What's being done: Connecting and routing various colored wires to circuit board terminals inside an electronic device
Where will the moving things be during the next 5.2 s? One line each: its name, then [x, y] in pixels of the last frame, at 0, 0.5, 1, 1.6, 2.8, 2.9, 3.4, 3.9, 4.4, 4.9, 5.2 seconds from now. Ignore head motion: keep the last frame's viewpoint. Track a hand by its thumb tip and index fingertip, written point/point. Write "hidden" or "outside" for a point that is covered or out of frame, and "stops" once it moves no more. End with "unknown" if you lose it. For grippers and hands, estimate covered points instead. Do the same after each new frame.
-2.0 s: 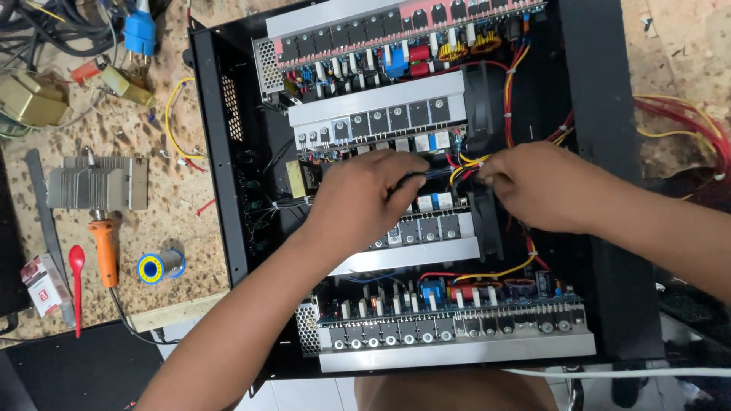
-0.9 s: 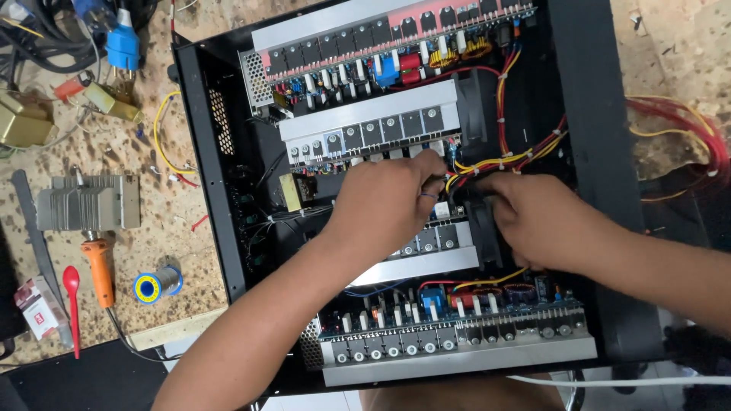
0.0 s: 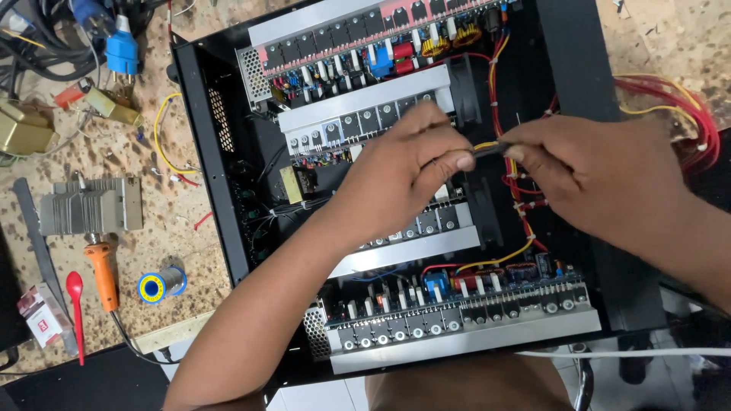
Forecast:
thin red, black and blue wire bunch: [489, 150] [488, 166] [492, 168] hidden hidden hidden hidden hidden hidden [511, 109] [494, 79]
left hand: [462, 157]/[468, 165] [464, 161]/[465, 163] [470, 142]/[473, 140] [469, 139]/[493, 123] [473, 126]/[468, 134] [473, 123]/[467, 135] [469, 119]/[485, 118] [455, 128]/[469, 133] [478, 130]/[494, 140] [485, 75]/[502, 100] [483, 61]/[490, 83]
right hand: [521, 156]/[501, 137] [518, 183]/[514, 169] [524, 192]/[557, 214] [492, 177]/[498, 202] [484, 163]/[477, 182] [482, 163]/[513, 186] [495, 184]/[487, 166] [505, 208]/[502, 201] [510, 216]/[490, 182] [511, 143]/[499, 123] [481, 107]/[497, 116]

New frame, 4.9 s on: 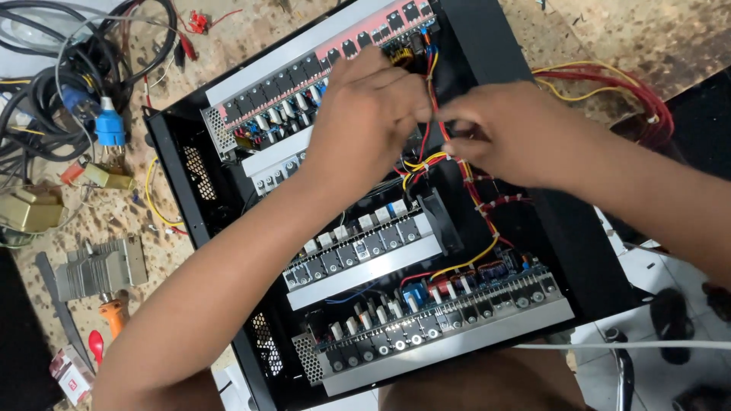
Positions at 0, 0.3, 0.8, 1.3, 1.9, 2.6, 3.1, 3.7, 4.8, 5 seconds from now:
thin red, black and blue wire bunch: [437, 123] [407, 103] [393, 117] [379, 138] [370, 162] [382, 177] [366, 160] [363, 161] [368, 165] [368, 156]
left hand: [400, 100]/[415, 121] [379, 94]/[385, 113] [351, 147]/[339, 127] [388, 175]/[356, 117] [359, 175]/[361, 156] [371, 191]/[364, 169] [338, 177]/[337, 150] [355, 178]/[356, 168] [337, 160]/[359, 153] [338, 160]/[361, 180]
right hand: [451, 151]/[438, 134] [412, 125]/[430, 130] [401, 133]/[414, 153] [394, 149]/[435, 161] [394, 163]/[368, 150] [397, 172]/[388, 165] [394, 165]/[379, 148] [385, 169]/[375, 168] [396, 180]/[383, 155] [399, 152]/[385, 139]

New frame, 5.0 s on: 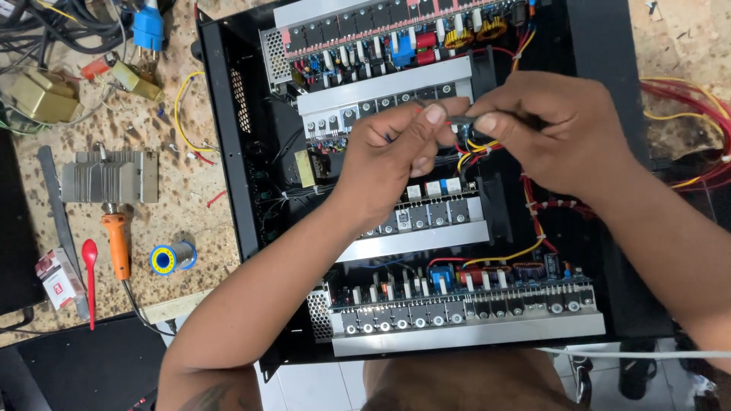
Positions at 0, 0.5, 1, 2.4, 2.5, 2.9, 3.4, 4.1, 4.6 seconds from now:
thin red, black and blue wire bunch: [461, 120] [475, 142] [488, 136] [482, 130] [480, 131] [479, 134] [468, 140] [461, 141] [461, 142]
left hand: [435, 115]/[450, 144] [434, 130]/[442, 114] [436, 158]/[446, 156] [444, 157]/[455, 154] [443, 158]/[452, 156] [442, 159]/[452, 162] [444, 156]/[455, 162] [449, 155]/[447, 169] [445, 154]/[446, 171]
right hand: [490, 125]/[478, 107] [536, 147]/[524, 124] [553, 119]/[553, 119] [542, 95]/[516, 88] [552, 99]/[543, 90] [525, 112]/[496, 106] [495, 144]/[488, 130] [481, 143]/[474, 140] [481, 144]/[470, 133]

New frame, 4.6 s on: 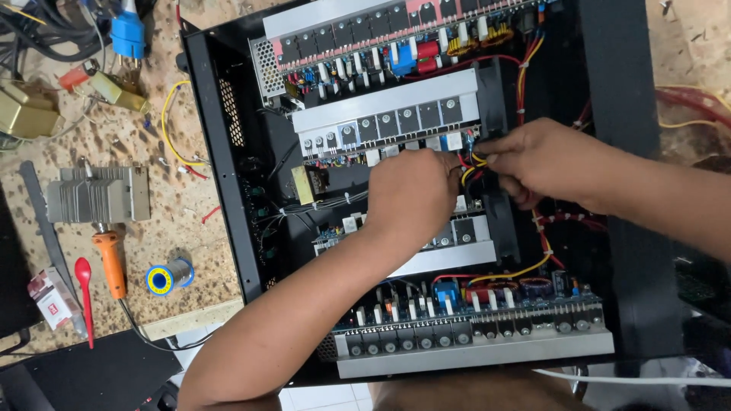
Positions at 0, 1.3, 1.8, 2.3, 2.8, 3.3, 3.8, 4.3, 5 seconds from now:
thin red, black and blue wire bunch: [466, 159] [459, 164] [433, 168] [410, 173] [380, 173] [383, 165] [394, 158] [418, 181] [420, 173]
left hand: [450, 172]/[450, 188] [432, 178]/[426, 181] [386, 166]/[392, 182] [342, 174]/[347, 191] [320, 172]/[347, 152] [371, 181]/[353, 179] [399, 185]/[382, 135] [384, 186]/[344, 219] [383, 185]/[361, 205]
right hand: [488, 161]/[475, 147] [522, 163]/[504, 148] [547, 152]/[521, 142] [483, 173]/[467, 162] [410, 170]/[419, 171] [401, 174]/[437, 181] [409, 164]/[408, 160] [542, 134]/[535, 121] [561, 174]/[577, 137]

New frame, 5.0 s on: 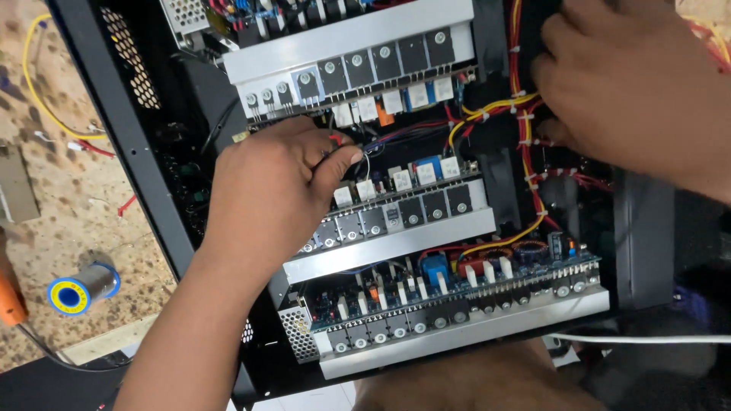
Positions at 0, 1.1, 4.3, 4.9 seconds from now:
left hand: [353, 149]/[326, 178] [365, 113]/[294, 151] [376, 137]/[357, 150] [392, 146]/[369, 155]
right hand: [554, 124]/[575, 77] [564, 67]/[556, 49] [580, 132]/[580, 114] [579, 143]/[547, 105]

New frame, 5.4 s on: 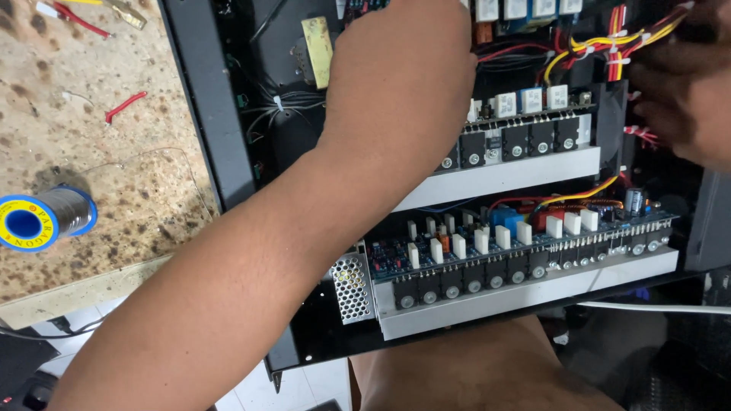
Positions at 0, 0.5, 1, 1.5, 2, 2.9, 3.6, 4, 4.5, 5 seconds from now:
thin red, black and blue wire bunch: [505, 51] [501, 55] [498, 48] [508, 40] [514, 27] [501, 43] [484, 41] [511, 13] [524, 1] [506, 12]
left hand: [438, 54]/[442, 71] [463, 51]/[440, 59] [457, 56]/[422, 96] [466, 47]/[438, 82] [477, 46]/[451, 58] [453, 51]/[424, 96] [509, 35]/[501, 66] [518, 34]/outside [542, 16]/[545, 4] outside
right hand: [637, 99]/[620, 72] [624, 103]/[633, 93] [639, 137]/[641, 69] [648, 133]/[631, 57] [635, 119]/[628, 72] [633, 105]/[634, 79] [494, 54]/[504, 52] [518, 40]/[520, 52] [508, 46]/[551, 58] [513, 48]/[520, 52]

